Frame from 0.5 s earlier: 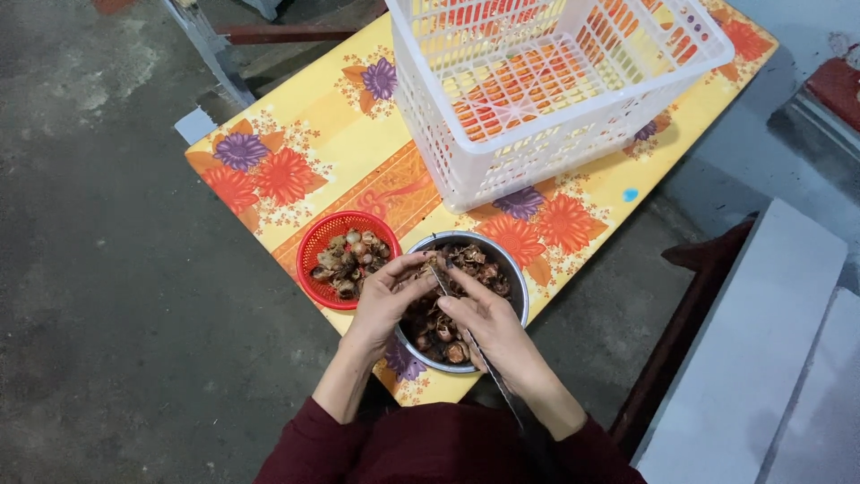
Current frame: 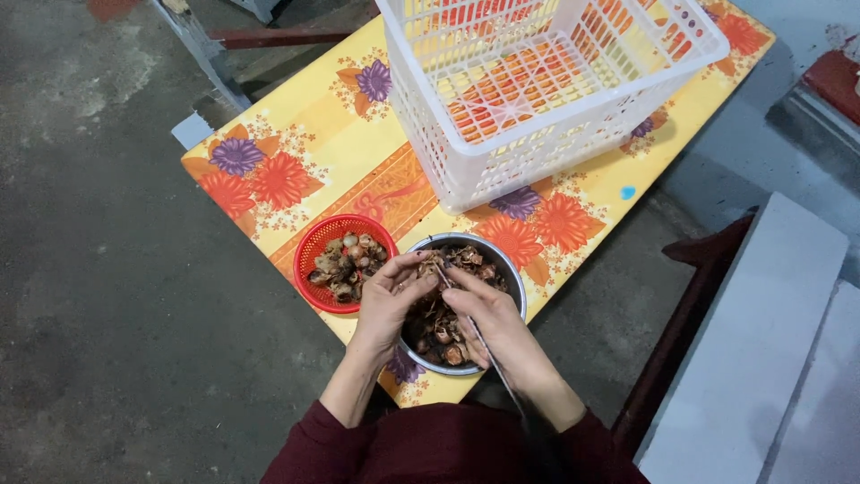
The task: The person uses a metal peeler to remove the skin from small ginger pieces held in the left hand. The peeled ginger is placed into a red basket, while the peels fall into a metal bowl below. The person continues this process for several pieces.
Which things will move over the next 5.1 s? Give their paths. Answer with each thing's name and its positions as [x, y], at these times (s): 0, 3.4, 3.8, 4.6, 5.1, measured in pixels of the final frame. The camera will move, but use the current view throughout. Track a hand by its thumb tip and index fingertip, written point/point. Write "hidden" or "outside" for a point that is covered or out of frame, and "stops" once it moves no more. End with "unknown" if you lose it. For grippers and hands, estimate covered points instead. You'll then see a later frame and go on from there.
ridged metal peeling knife with black handle: [489, 358] [410, 265] [445, 332] [450, 340] [447, 339]
small brown ginger piece: [430, 268] [385, 240] [408, 237] [406, 246] [412, 254]
left hand: [438, 278]/[426, 250] [392, 241]/[386, 242] [402, 241]/[409, 223] [412, 254]/[409, 231] [422, 270]/[415, 231]
right hand: [447, 294]/[447, 271] [399, 292]/[386, 266] [416, 266]/[426, 233] [430, 267]/[421, 241] [422, 281]/[429, 250]

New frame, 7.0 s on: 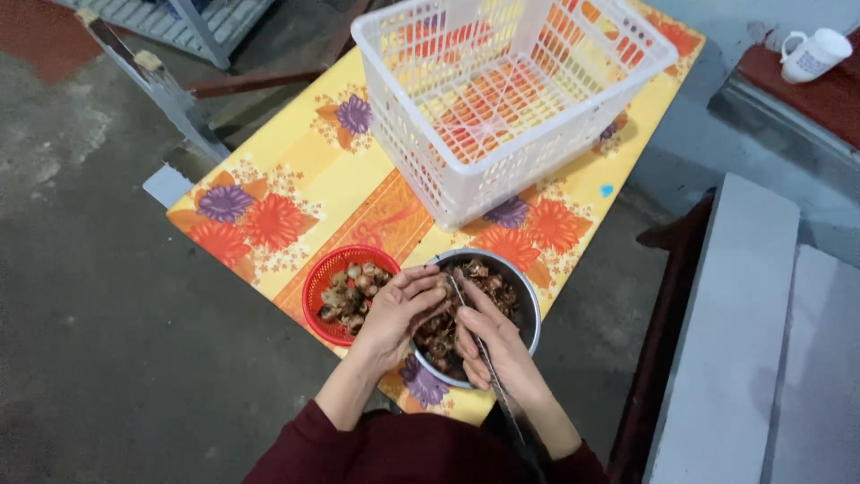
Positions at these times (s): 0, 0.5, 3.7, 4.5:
ridged metal peeling knife with black handle: [496, 379] [491, 378] [527, 312] [558, 374]
left hand: [441, 293]/[437, 268] [441, 295]/[435, 271] [448, 324]/[443, 306] [476, 325]/[446, 296]
right hand: [462, 312]/[454, 268] [457, 309]/[451, 276] [500, 286]/[525, 320] [495, 317]/[471, 302]

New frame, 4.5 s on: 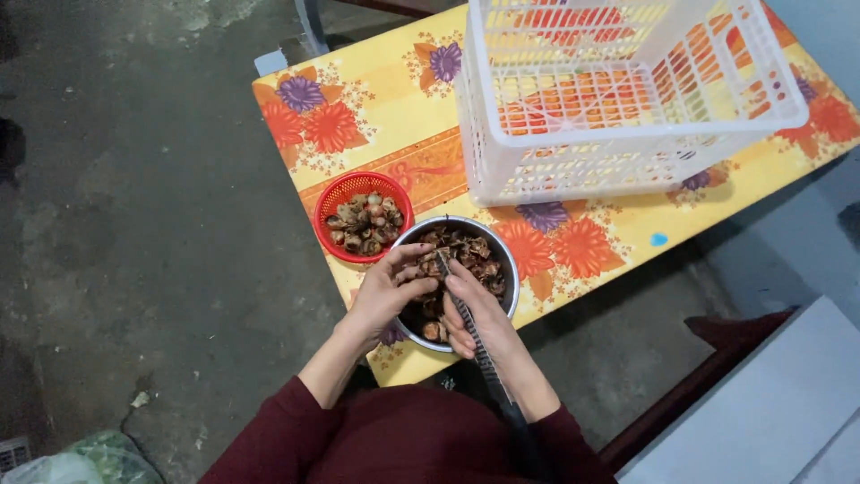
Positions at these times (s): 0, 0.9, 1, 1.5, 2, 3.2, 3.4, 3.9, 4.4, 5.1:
ridged metal peeling knife with black handle: [486, 362] [439, 352] [442, 358] [440, 360] [437, 352] [437, 353] [427, 350] [427, 349] [435, 354] [440, 353]
small brown ginger piece: [429, 266] [420, 249] [424, 250] [430, 254] [427, 252] [425, 243] [423, 242] [430, 239] [433, 247] [434, 244]
left hand: [438, 283]/[427, 246] [417, 251]/[423, 226] [418, 255]/[424, 227] [421, 260]/[432, 231] [421, 247]/[435, 237] [418, 259]/[433, 234] [424, 263]/[439, 238] [426, 255]/[435, 235] stops
right hand: [451, 278]/[445, 261] [437, 272]/[429, 250] [440, 277]/[432, 254] [445, 283]/[449, 260] [440, 277]/[444, 257] [440, 276]/[453, 261] [426, 276]/[444, 258] [431, 278]/[456, 257] [439, 276]/[450, 258] [457, 274]/[441, 313]

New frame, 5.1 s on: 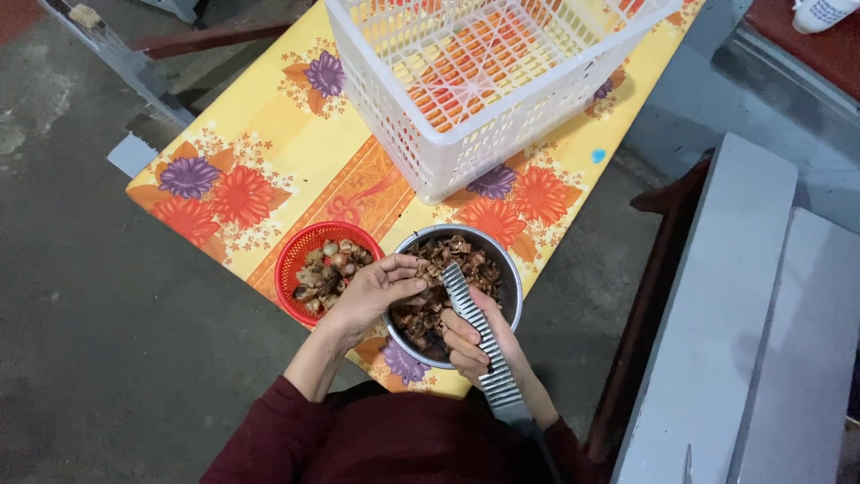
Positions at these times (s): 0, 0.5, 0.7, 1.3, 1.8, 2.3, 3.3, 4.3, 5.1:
ridged metal peeling knife with black handle: [496, 375] [476, 373] [475, 373] [473, 375] [494, 365] [468, 370] [491, 366] [497, 366] [479, 367]
left hand: [424, 286]/[428, 267] [431, 285]/[426, 269] [415, 278]/[417, 257] [416, 286]/[434, 256] [426, 282]/[426, 247] [423, 278]/[426, 250] [430, 273]/[423, 254] [423, 278]/[410, 266] [432, 282]/[417, 258]
right hand: [468, 291]/[476, 337] [444, 304]/[450, 272] [444, 312]/[462, 262] [436, 314]/[449, 263] [464, 289]/[450, 265] [436, 313]/[445, 269] [464, 291]/[444, 264] [468, 280]/[467, 326] [444, 302]/[441, 273]

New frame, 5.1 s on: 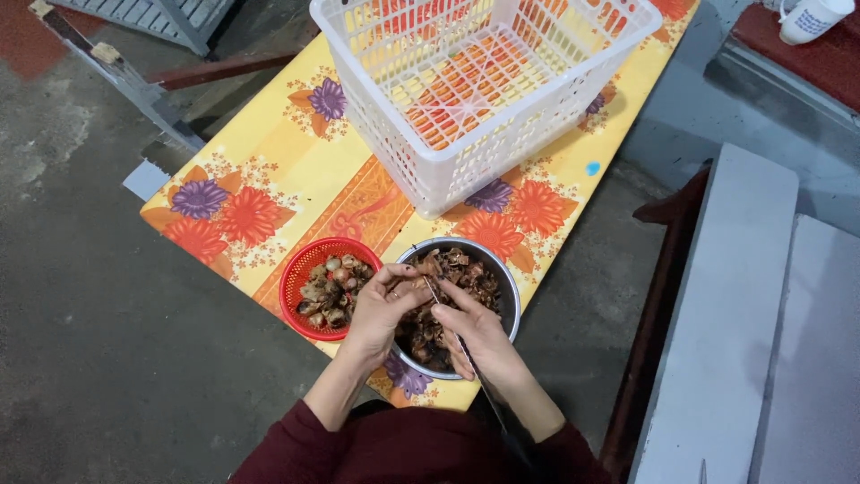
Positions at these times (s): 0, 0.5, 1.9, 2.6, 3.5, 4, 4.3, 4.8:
ridged metal peeling knife with black handle: [477, 374] [489, 372] [533, 367] [549, 342] [557, 345] [552, 348] [562, 346] [559, 325]
small brown ginger piece: [422, 289] [424, 287] [432, 299] [444, 295] [451, 297] [451, 302] stops
left hand: [430, 291]/[415, 269] [431, 298]/[418, 281] [434, 310]/[418, 287] [435, 304]/[428, 289] [448, 305]/[437, 300] [455, 303]/[444, 298] [446, 307]/[441, 298] [447, 316]/[444, 299]
right hand: [441, 310]/[439, 283] [443, 309]/[441, 283] [461, 328]/[445, 292] [482, 300]/[457, 280] [487, 292]/[475, 301] [482, 307]/[462, 303] [493, 283]/[514, 318] [493, 261]/[501, 294]

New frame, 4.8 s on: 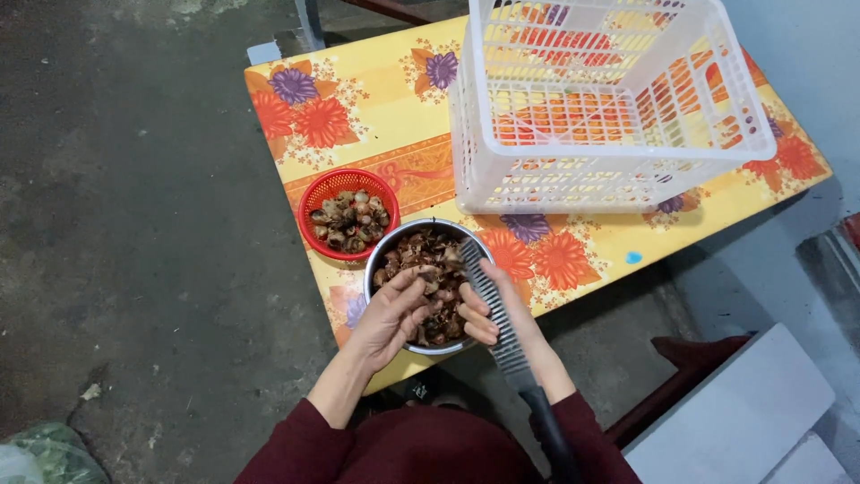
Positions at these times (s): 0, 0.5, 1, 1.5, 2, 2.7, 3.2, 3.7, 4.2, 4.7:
ridged metal peeling knife with black handle: [508, 350] [478, 367] [480, 365] [479, 374] [486, 364] [491, 370] [493, 368] [489, 369] [504, 366] [495, 365]
right hand: [487, 263]/[476, 293] [439, 298]/[437, 269] [445, 297]/[440, 268] [438, 306]/[437, 277] [448, 297]/[440, 271] [453, 286]/[428, 273] [457, 288]/[439, 275] [447, 298]/[442, 271] [472, 277]/[446, 267] [458, 284]/[438, 267]

